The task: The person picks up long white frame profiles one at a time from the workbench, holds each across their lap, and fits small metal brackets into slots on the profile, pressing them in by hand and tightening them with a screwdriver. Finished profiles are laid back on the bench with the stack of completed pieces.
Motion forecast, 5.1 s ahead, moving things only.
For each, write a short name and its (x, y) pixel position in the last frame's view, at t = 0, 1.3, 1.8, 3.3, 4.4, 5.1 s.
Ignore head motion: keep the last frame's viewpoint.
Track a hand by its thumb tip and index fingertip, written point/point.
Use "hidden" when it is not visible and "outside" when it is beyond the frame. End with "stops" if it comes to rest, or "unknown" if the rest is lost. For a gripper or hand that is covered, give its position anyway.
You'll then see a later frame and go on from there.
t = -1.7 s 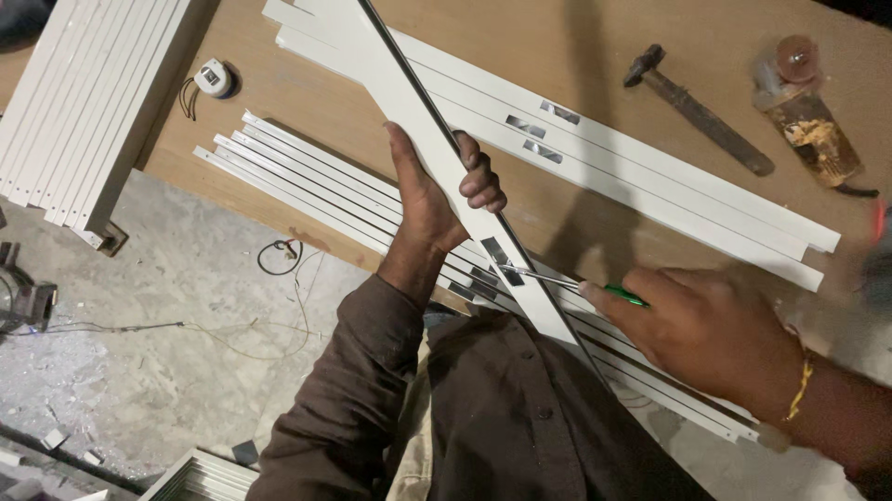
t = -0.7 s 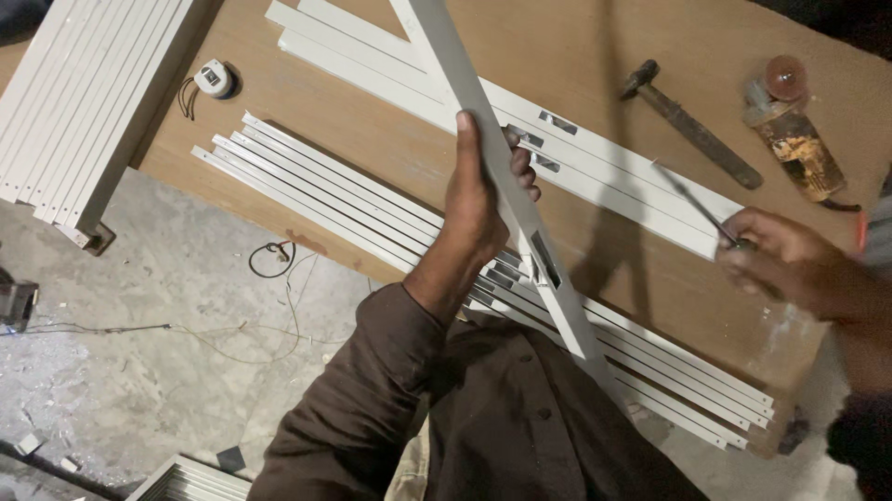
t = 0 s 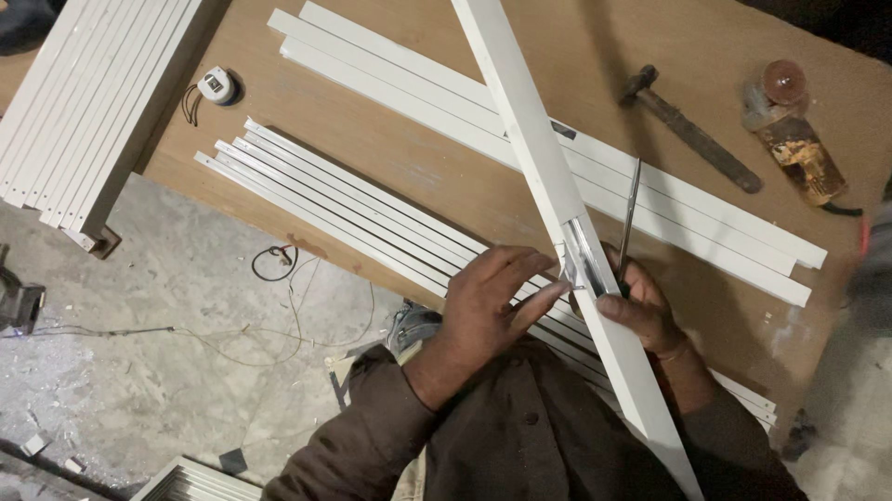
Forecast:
long white slotted profile: (577, 241) (566, 264) (560, 271) (560, 267) (552, 270) (508, 272)
green-handled screwdriver: (626, 237) (607, 267) (599, 271) (607, 269) (598, 270) (548, 268)
small shiny metal piece: (567, 270) (562, 294) (551, 299) (556, 298) (513, 289) hidden
left hand: (561, 297)/(546, 263) (550, 307)/(550, 294) (538, 311)/(539, 300) (550, 309)/(545, 297) (505, 302)/(502, 297) (375, 322)/(373, 328)
right hand: (603, 305)/(581, 253) (597, 331)/(565, 289) (587, 335)/(566, 285) (592, 336)/(567, 284) (591, 335)/(563, 287) (544, 331)/(516, 275)

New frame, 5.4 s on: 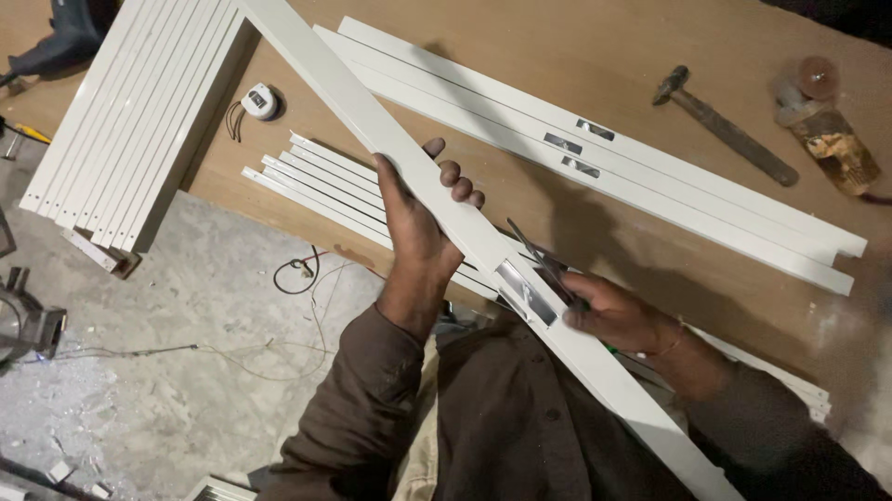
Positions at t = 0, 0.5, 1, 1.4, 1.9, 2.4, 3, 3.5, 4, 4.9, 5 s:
long white slotted profile: (513, 276) (469, 245) (464, 245) (464, 239) (464, 237) (499, 248) (518, 228) (528, 241) (541, 248) (574, 264) (574, 264)
green-handled screwdriver: (549, 270) (531, 309) (525, 326) (518, 319) (513, 307) (560, 311) (591, 276) (557, 256) (560, 272) (601, 292) (600, 295)
left hand: (372, 159)/(443, 143) (346, 108)/(420, 98) (351, 102)/(433, 91) (347, 95)/(431, 82) (363, 83)/(447, 77) (430, 60)/(539, 67) (436, 41)/(503, 71) (480, 67)/(492, 101) (480, 102)/(492, 125) (513, 130)/(519, 150) (512, 132)/(517, 152)
right hand: (566, 316)/(538, 285) (551, 350)/(540, 303) (522, 353)/(520, 309) (522, 353)/(515, 308) (489, 353)/(517, 335) (569, 353)/(587, 319) (601, 291)/(602, 266) (555, 289)/(564, 265) (563, 285)/(564, 266) (610, 282)/(609, 273) (610, 279)/(607, 272)

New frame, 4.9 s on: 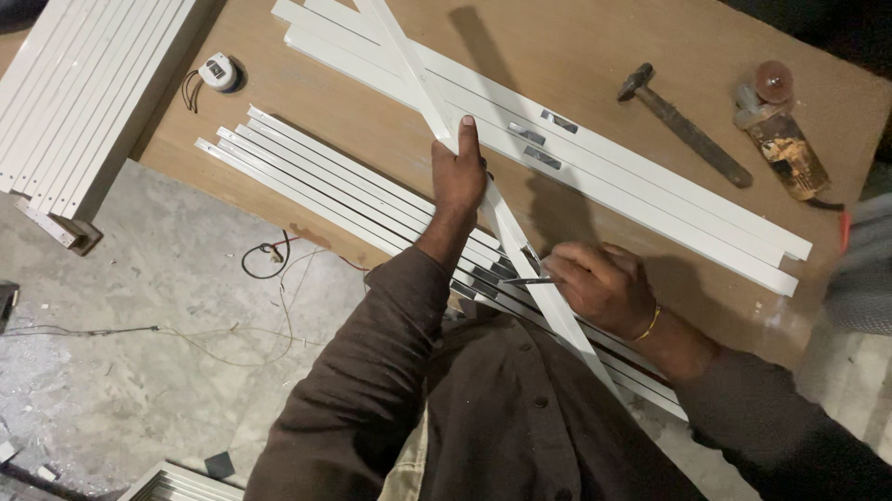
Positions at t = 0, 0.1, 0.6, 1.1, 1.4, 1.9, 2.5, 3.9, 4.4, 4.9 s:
long white slotted profile: (523, 253) (523, 253) (526, 258) (523, 263) (508, 263) (500, 230) (517, 227) (527, 236) stops
long white slotted profile: (542, 159) (542, 159) (542, 159) (542, 159) (542, 159) (542, 159) (542, 159) (538, 161) (506, 217) (517, 239)
green-handled screwdriver: (542, 280) (541, 282) (543, 283) (537, 280) (576, 277) (665, 410) (636, 296) hidden (572, 229) (573, 305)
left hand: (468, 118)/(476, 140) (467, 120)/(474, 141) (474, 128)/(480, 151) (468, 147)/(467, 169) (438, 151)/(446, 174) (400, 153)/(408, 169) (445, 175)/(452, 209) (462, 225)/(461, 225) (407, 154)/(461, 159) (447, 148)/(487, 146)
right hand: (551, 270)/(550, 261) (551, 267)/(548, 260) (554, 272)/(553, 261) (553, 275)/(547, 267) (577, 274)/(583, 269) (668, 423)/(654, 415) (633, 313)/(639, 302) (545, 188)/(552, 175) (585, 251)/(578, 231) (593, 330)/(577, 296)

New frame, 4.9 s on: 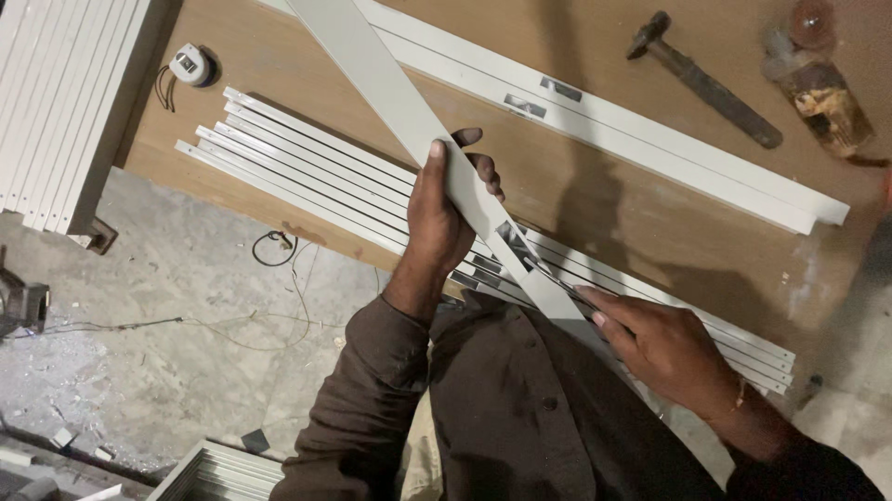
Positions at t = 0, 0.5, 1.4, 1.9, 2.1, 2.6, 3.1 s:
long white slotted profile: (511, 241) (513, 254) (510, 259) (514, 263) (521, 259) (546, 260) (537, 256)
green-handled screwdriver: (578, 298) (566, 301) (554, 311) (542, 308) (543, 301) (554, 295) (625, 248)
left hand: (434, 143)/(479, 135) (389, 156)/(469, 171) (367, 167)/(451, 186) (373, 164)/(457, 184) (392, 158)/(471, 180) (463, 169)/(514, 178) (395, 115)/(489, 144)
right hand: (600, 323)/(583, 288) (580, 325)/(567, 288) (569, 334)/(547, 299) (556, 337)/(545, 308) (560, 334)/(546, 318) (568, 324)/(555, 312) (602, 285)/(594, 245)

